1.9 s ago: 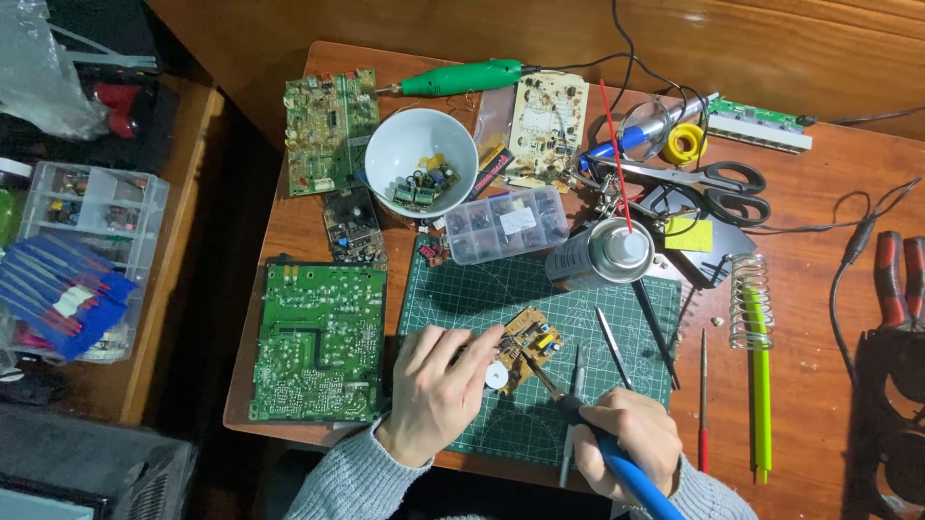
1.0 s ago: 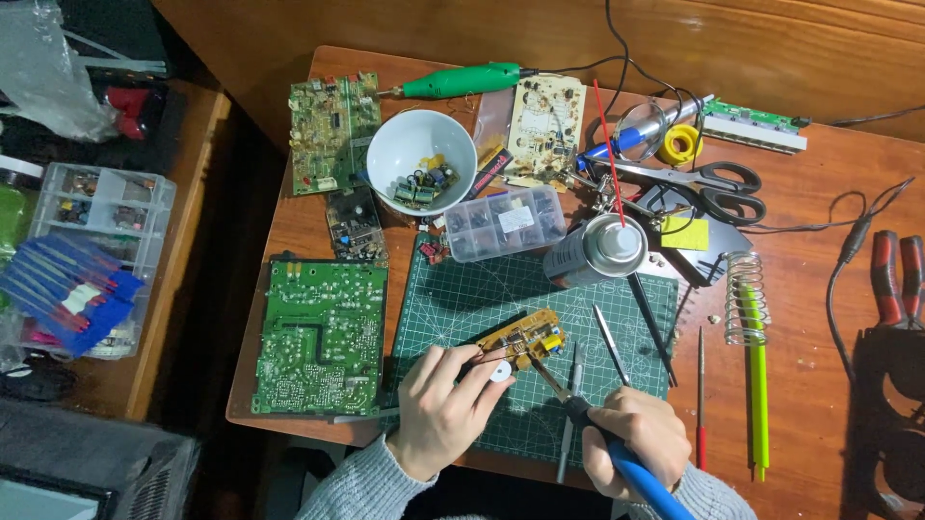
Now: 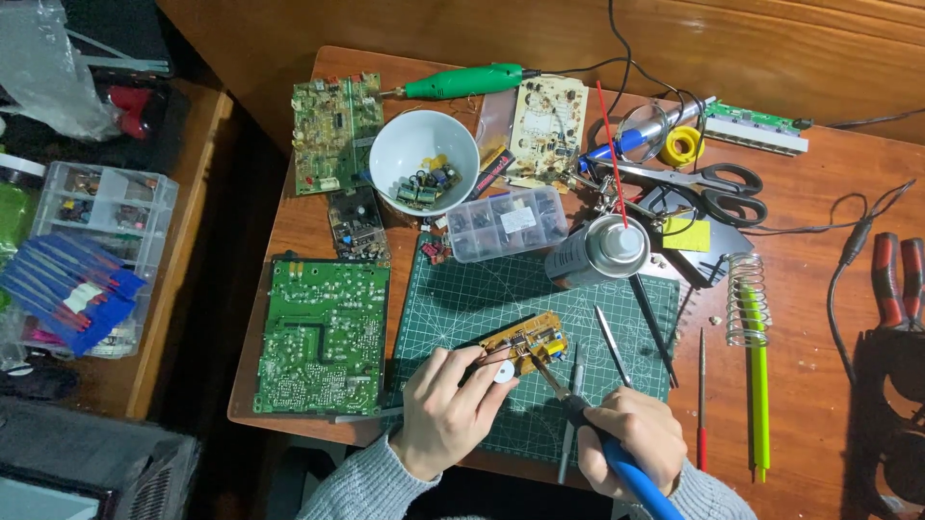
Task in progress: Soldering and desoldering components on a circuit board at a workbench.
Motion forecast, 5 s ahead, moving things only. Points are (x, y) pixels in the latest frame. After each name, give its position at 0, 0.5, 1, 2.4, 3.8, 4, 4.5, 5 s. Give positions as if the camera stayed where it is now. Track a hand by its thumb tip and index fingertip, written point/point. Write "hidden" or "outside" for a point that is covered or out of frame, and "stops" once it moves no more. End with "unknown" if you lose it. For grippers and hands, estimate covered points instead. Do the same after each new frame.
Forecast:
left hand: (515, 374)/(501, 355) (514, 377)/(502, 355) (513, 376)/(503, 358) (515, 379)/(501, 358) (518, 384)/(500, 374) (518, 384)/(496, 380) (515, 381)/(499, 360) (517, 381)/(499, 361)
right hand: (585, 423)/(585, 421) (592, 418)/(592, 421) (594, 419)/(595, 421) (591, 421)/(590, 426) (606, 422)/(606, 432) (604, 416)/(598, 430) stops

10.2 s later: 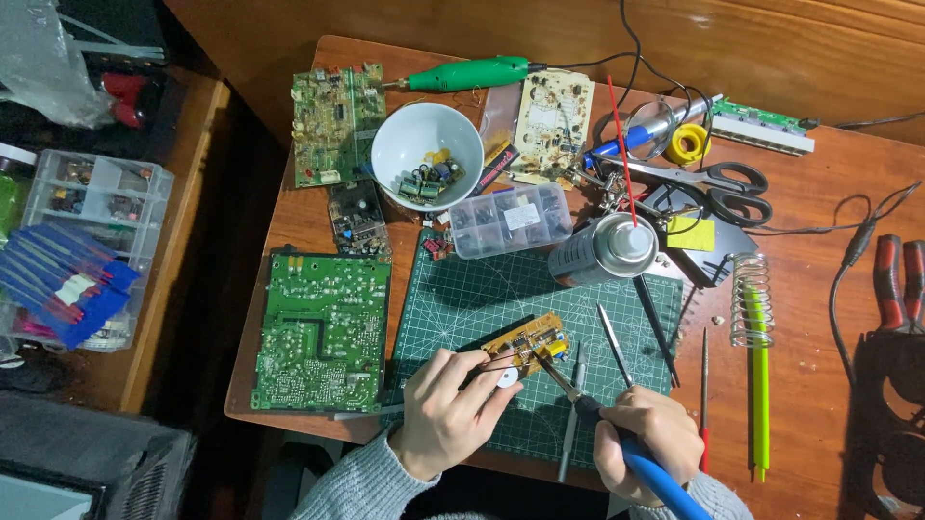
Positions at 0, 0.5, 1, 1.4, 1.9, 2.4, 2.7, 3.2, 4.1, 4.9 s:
right hand: (602, 415)/(597, 421) (606, 420)/(602, 426) (611, 425)/(609, 426) (610, 426)/(609, 428) (612, 425)/(611, 431) (626, 429)/(624, 436) (620, 424)/(619, 433) (601, 420)/(600, 427) (600, 416)/(597, 423) (608, 422)/(604, 429)

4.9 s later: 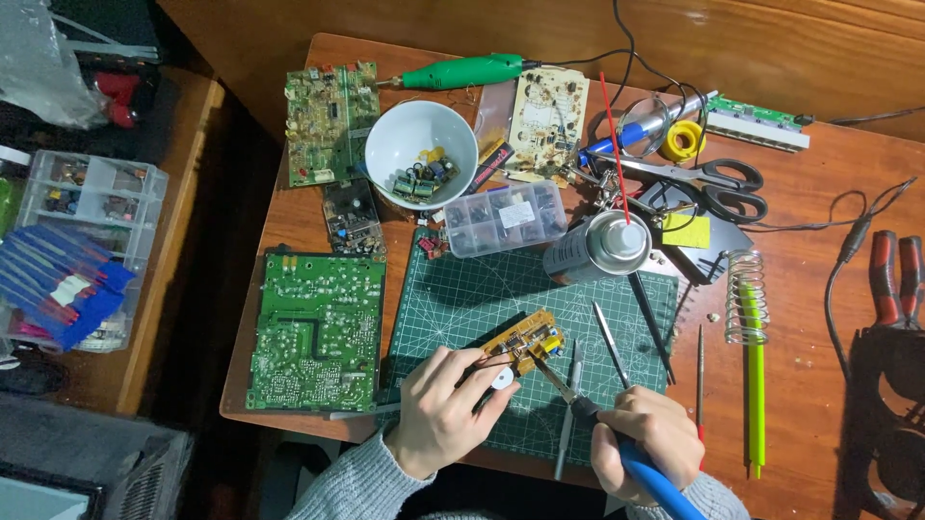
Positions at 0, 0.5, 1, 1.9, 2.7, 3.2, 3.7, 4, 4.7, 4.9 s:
blue-handled soldering iron: (608, 435) (612, 434) (617, 430) (616, 430) (615, 430) (607, 428) (618, 427) (622, 428) (636, 436) (633, 443)
left hand: (514, 377)/(501, 364) (518, 380)/(501, 362) (521, 381)/(501, 360) (522, 381)/(502, 360) (521, 380)/(503, 360) (520, 380)/(503, 354) (515, 378)/(500, 354) (510, 374)/(500, 354) (506, 373)/(500, 352) (494, 383)/(500, 349)
right hand: (602, 419)/(598, 426) (604, 420)/(603, 427) (605, 417)/(603, 421) (604, 417)/(603, 420) (599, 417)/(598, 417) (591, 412)/(590, 419) (616, 418)/(613, 420) (615, 415)/(613, 420) (619, 409)/(614, 416) (618, 417)/(613, 426)

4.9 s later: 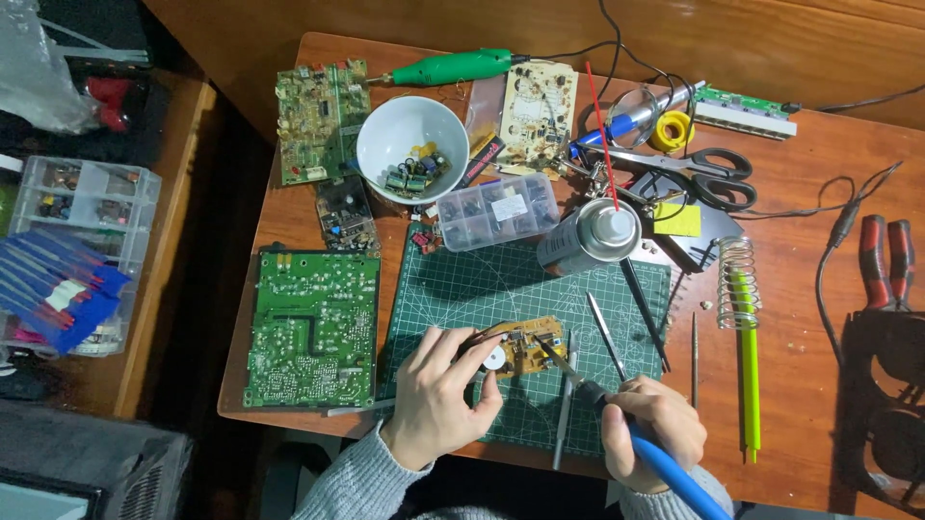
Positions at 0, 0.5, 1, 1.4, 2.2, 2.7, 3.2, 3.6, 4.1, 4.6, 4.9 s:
small brown circuit board: (520, 348) (519, 347) (516, 340) (512, 338) (501, 325) (506, 334) (511, 332) stops
blue-handled soldering iron: (627, 426) (612, 439) (615, 438) (617, 437) (617, 436) (615, 431) (614, 431) (612, 430) (609, 427) stops
left hand: (489, 373)/(495, 339) (503, 365)/(496, 339) (499, 361)/(494, 343) (502, 367)/(493, 347) (492, 355)/(479, 340) (497, 359)/(488, 341) (503, 361)/(488, 337) stops
right hand: (612, 402)/(608, 411) (609, 424)/(607, 423) (615, 423)/(613, 419) (616, 422)/(615, 419) (620, 426)/(618, 422) (623, 428)/(622, 421) (621, 429)/(621, 422) (624, 429)/(621, 421) (617, 426)/(612, 422) (623, 428)/(616, 424) (635, 435)/(622, 425)

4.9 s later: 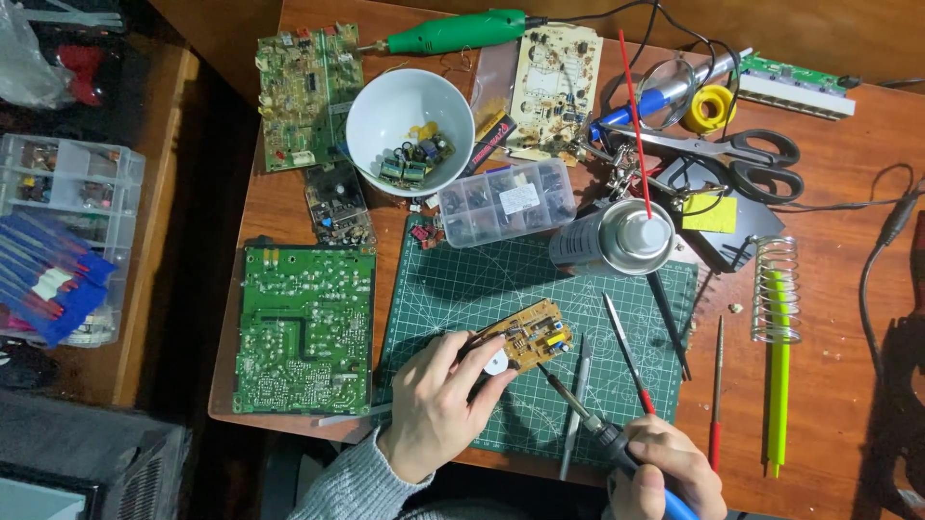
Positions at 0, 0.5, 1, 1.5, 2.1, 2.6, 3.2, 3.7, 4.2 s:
blue-handled soldering iron: (617, 443) (625, 444) (637, 433) (631, 448) (622, 450) (648, 442) (673, 453) (695, 507) (719, 506)
left hand: (512, 370)/(500, 343) (506, 370)/(499, 347) (508, 374)/(500, 351) (482, 358)/(496, 347) (486, 361)/(498, 346) (476, 364)/(497, 354) (506, 372)/(495, 338) (499, 367)/(496, 348) (462, 383)/(457, 342)
right hand: (653, 462)/(638, 446) (656, 473)/(634, 430) (669, 477)/(655, 429) (654, 468)/(649, 438) (642, 457)/(630, 435) (673, 463)/(665, 436) (710, 498)/(697, 458) outside/(707, 489) outside/(745, 496)

